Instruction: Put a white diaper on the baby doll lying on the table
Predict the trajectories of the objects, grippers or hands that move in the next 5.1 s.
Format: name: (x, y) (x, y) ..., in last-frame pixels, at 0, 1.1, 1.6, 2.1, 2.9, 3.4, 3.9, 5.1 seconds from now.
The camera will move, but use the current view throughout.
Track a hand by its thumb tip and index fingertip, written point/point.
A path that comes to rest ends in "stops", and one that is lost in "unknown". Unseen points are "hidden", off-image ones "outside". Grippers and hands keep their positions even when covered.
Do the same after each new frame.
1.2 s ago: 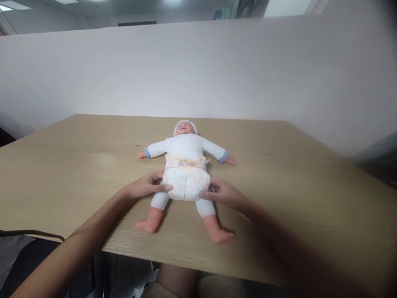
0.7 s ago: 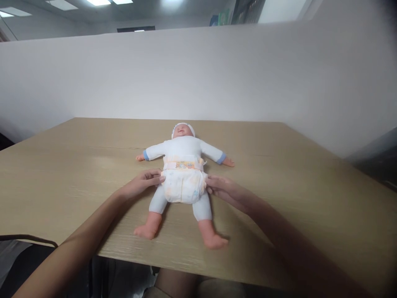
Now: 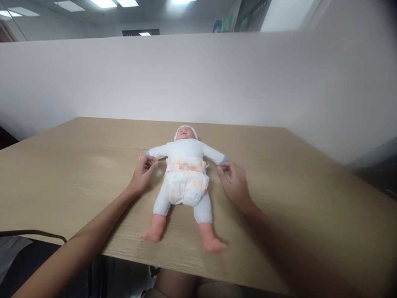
baby doll in white outfit: (185, 166) (189, 169) outside outside outside stops
white diaper with orange print: (187, 184) (192, 194) (211, 275) outside outside stops
left hand: (157, 161)/(156, 164) (162, 159)/(166, 150) unknown
right hand: (219, 168)/(219, 167) (208, 157)/(209, 151) outside/(228, 271) outside/(175, 293) (218, 266)/(218, 264) unknown

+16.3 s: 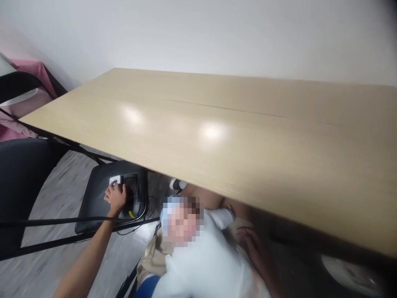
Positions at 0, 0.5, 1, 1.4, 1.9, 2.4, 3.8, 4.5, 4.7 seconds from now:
left hand: (124, 185)/(122, 185) (123, 183)/(120, 182) (127, 179)/(121, 177) (127, 186)/(123, 186) (129, 187)/(123, 186) (126, 185)/(122, 184) (129, 182)/(121, 183) (128, 205)/(123, 201) (129, 206)/(124, 201)

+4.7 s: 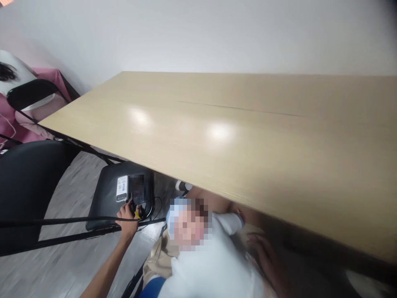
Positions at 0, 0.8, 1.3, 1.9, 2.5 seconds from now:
white diaper with orange print: (259, 286) (259, 286) (259, 286) (259, 286) outside
left hand: (136, 205)/(131, 201) (137, 206)/(131, 201) (138, 208)/(131, 203) (138, 237)/(135, 237) outside
right hand: (253, 240)/(248, 239) (253, 239)/(248, 238) (253, 240)/(247, 238) (262, 247)/(252, 242) outside/(265, 275)

